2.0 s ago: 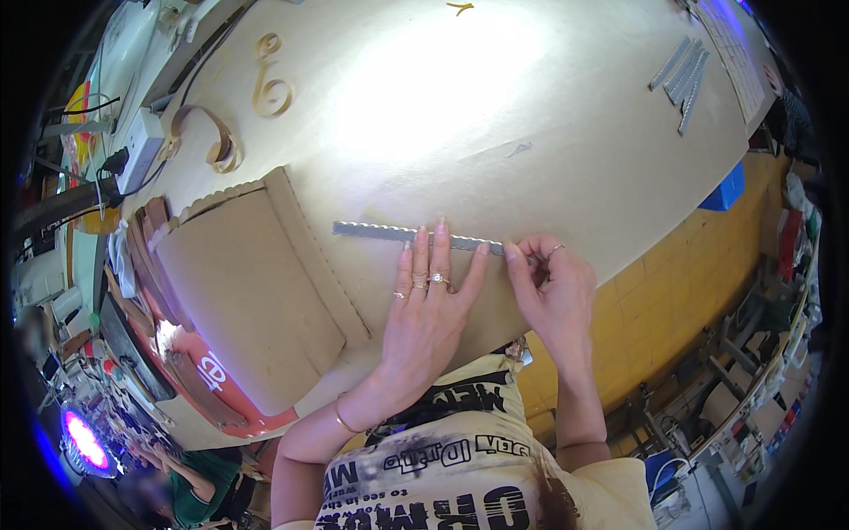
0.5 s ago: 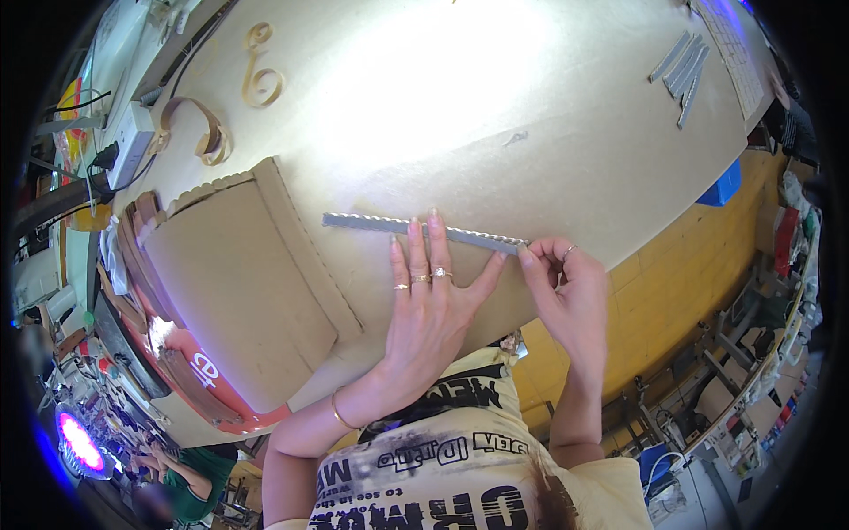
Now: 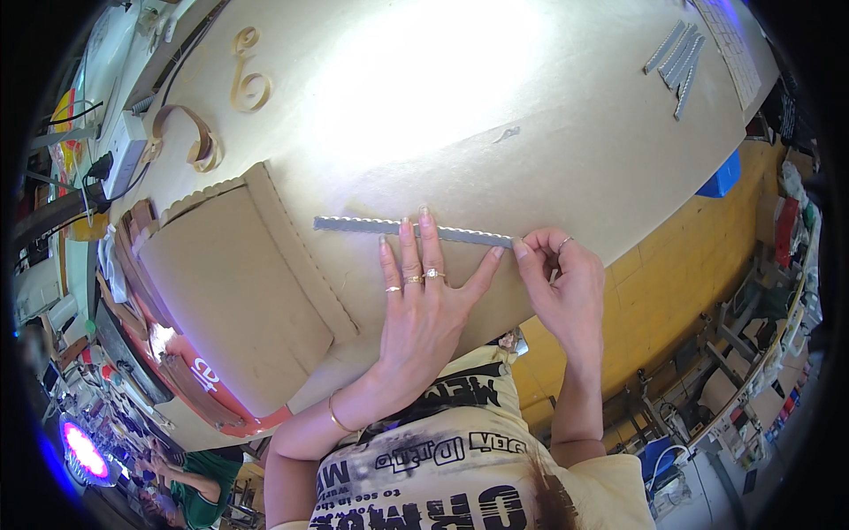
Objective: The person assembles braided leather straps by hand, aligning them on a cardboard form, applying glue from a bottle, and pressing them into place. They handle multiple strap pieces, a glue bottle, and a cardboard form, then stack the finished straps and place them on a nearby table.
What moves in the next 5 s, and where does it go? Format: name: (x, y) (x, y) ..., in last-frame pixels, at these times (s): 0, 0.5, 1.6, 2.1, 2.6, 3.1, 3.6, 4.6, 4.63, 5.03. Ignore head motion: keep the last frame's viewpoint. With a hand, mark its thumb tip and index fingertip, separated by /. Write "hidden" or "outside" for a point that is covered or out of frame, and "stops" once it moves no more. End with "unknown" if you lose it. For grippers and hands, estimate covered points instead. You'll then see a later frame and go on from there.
silver braided strap: (417, 229) (416, 230) (419, 211) (411, 281) (341, 270) (235, 297) (250, 281) (462, 171) stops
left hand: (449, 287)/(494, 243) (448, 286)/(487, 238) (388, 232)/(353, 193) (288, 324)/(276, 330) (279, 394)/(232, 376) (278, 366)/(197, 313) (259, 347)/(200, 320) (213, 368)/(204, 356) (217, 371)/(209, 358) (186, 416)/(180, 413)
right hand: (520, 245)/(526, 253) (518, 246)/(525, 252) (479, 255)/(492, 224) (442, 267)/(433, 240) (353, 293)/(342, 266) (279, 346)/(246, 265) (297, 303)/(284, 255) (525, 304)/(509, 159) outside/(412, 344) unknown

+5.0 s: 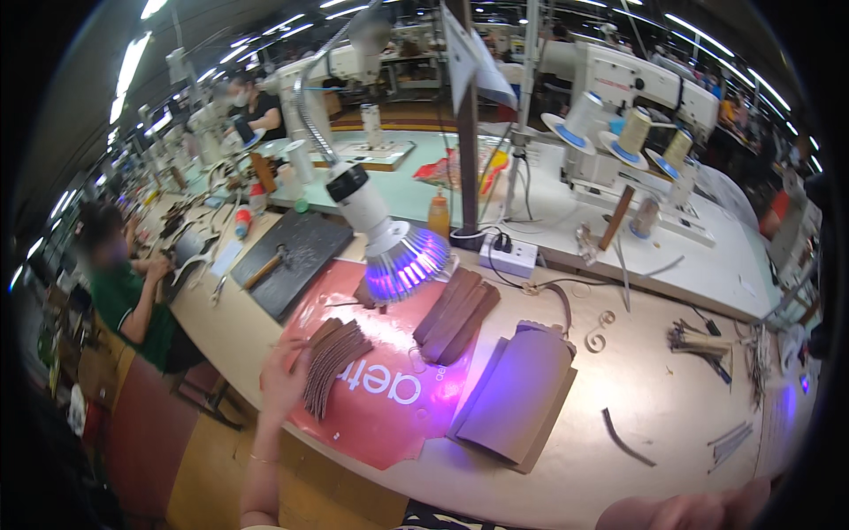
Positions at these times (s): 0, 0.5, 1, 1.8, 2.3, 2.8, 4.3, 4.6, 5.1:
glue bottle with red label and blue cap: (243, 220) (243, 220) (243, 220) (241, 220) (224, 240) (393, 456) (654, 389) stops
left hand: (306, 352)/(304, 343) (258, 276)/(258, 278) (247, 251)/(242, 252) (249, 236)/(247, 236) (212, 232)/(208, 230) (254, 416)/(251, 406) (594, 491)/(612, 453) stops

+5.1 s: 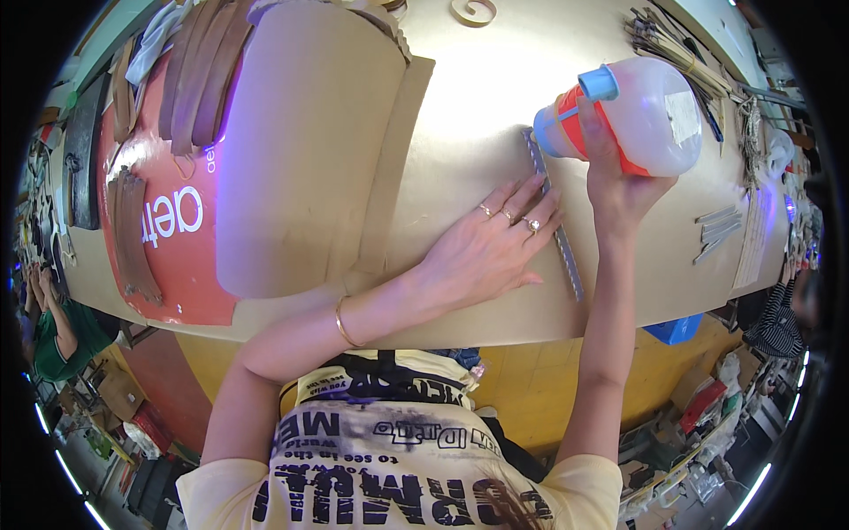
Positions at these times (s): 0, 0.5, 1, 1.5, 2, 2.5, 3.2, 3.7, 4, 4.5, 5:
silver braided strap: (554, 216) (553, 215) (554, 216) (556, 215) (556, 216) (556, 216) (558, 220) (558, 220) (559, 174) (602, 201) (613, 205)
glue bottle with red label and blue cap: (621, 121) (632, 151) (637, 191) (643, 231) (645, 270) (642, 304) (652, 258) (658, 181) (660, 189) stops
left hand: (531, 278)/(554, 214) (524, 277)/(550, 226) (522, 271)/(550, 231) (514, 264)/(538, 231) (520, 259)/(545, 224) (525, 258)/(544, 222) (522, 259)/(544, 226) (377, 319)/(385, 294) (247, 264)/(223, 245) (235, 5)/outside (248, 22)/(244, 14)
right hand: (560, 115)/(618, 81) (587, 140)/(624, 116) (595, 180)/(626, 157) (608, 221)/(640, 201) (608, 263)/(645, 245) (618, 296)/(651, 289) (646, 244)/(670, 229) (621, 168)/(667, 156) (556, 168)/(577, 165) (603, 190)/(603, 197) (621, 205)/(617, 217)

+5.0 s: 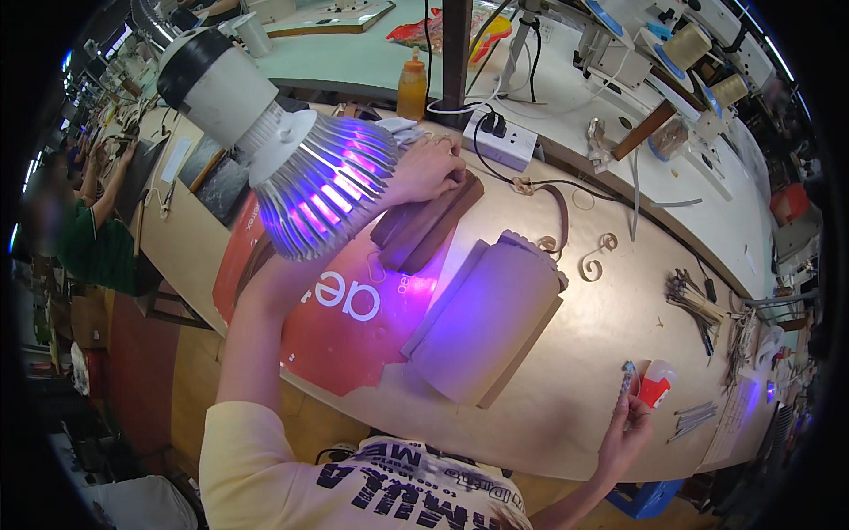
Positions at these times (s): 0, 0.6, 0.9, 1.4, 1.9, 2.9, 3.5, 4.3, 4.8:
silver braided strap: (622, 397) (625, 402) (627, 400) (627, 407) (624, 404) (514, 340) (482, 318) (476, 316) (476, 314)
brown leather strip: hidden hidden hidden (436, 227) (413, 271) (492, 322) (474, 326) (470, 325) (470, 320)
left hand: (455, 187)/(455, 178) (477, 192)/(476, 187) (476, 192)/(472, 186) (471, 200)/(474, 193) (398, 297)/(415, 267) (470, 311)/(461, 268) (465, 322)/(465, 283) (459, 317)/(458, 278) (463, 299)/(455, 280)
right hand: (626, 398)/(622, 405) (626, 407)/(622, 414) (628, 408)/(623, 414) (629, 407)/(623, 414) (627, 404)/(620, 409) (532, 346)/(530, 344) (498, 327)/(499, 329) (489, 323)/(492, 330) (493, 318)/(511, 308)

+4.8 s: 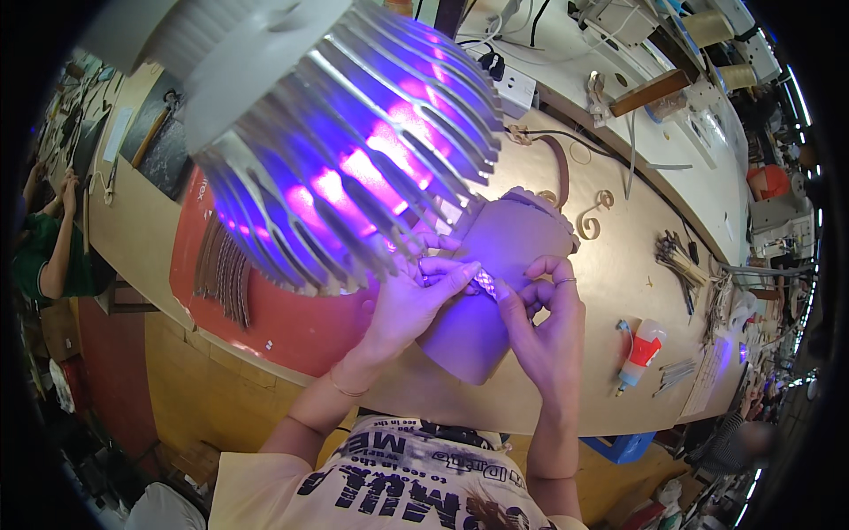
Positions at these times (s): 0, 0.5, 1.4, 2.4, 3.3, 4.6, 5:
silver braided strap: (487, 284) (485, 287) (487, 284) (499, 295) (491, 300) stops
brown leather strip: (476, 289) (475, 291) (478, 290) (497, 301) (489, 307) (482, 314) (491, 297)
left hand: (466, 265)/(454, 243) (463, 273)/(448, 252) (460, 276)/(439, 268) (464, 310)/(485, 280) (446, 308)/(470, 279) (453, 347)/(485, 324) (453, 346)/(487, 317)
right hand: (504, 287)/(523, 275) (501, 301)/(509, 296) (505, 295)/(531, 278) (516, 304)/(541, 289) (519, 312)/(525, 330) (513, 324)/(510, 339) (518, 321)/(518, 332)

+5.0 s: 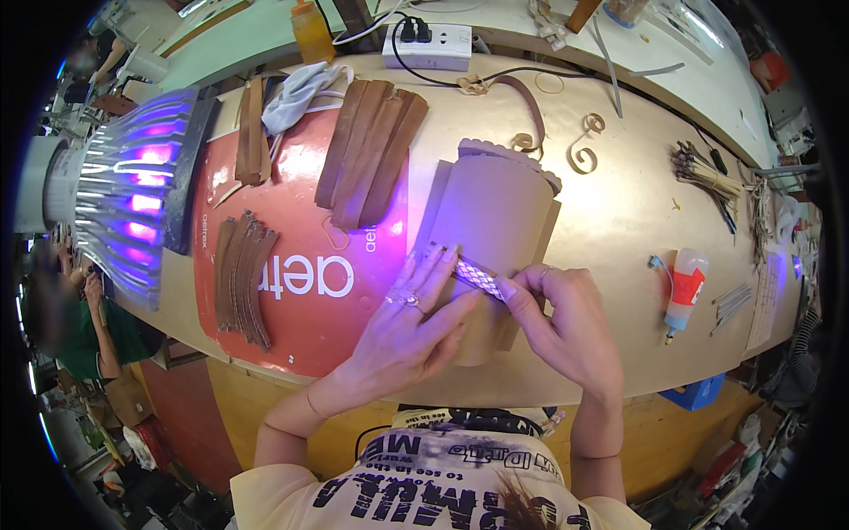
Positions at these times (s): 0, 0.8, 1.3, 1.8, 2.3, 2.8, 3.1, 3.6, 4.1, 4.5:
brown leather strip: (474, 266) (468, 263) (477, 267) (474, 268) (472, 284) (481, 273) (480, 277) (468, 285) (483, 266) (482, 268)
left hand: (449, 326)/(472, 289) (460, 324)/(477, 290) (461, 330)/(480, 295) (457, 332)/(478, 293) (443, 336)/(481, 294) (442, 329)/(486, 282) (436, 329)/(478, 284) (423, 318)/(459, 272) (454, 333)/(480, 280) (455, 334)/(482, 277)
right hand: (506, 286)/(515, 297) (490, 271)/(509, 283) (513, 294)/(531, 301) (509, 292)/(523, 303) (508, 288)/(521, 305) (517, 297)/(526, 310) (514, 297)/(516, 304) (507, 292)/(516, 305) (523, 291)/(534, 304) (525, 291)/(527, 303)

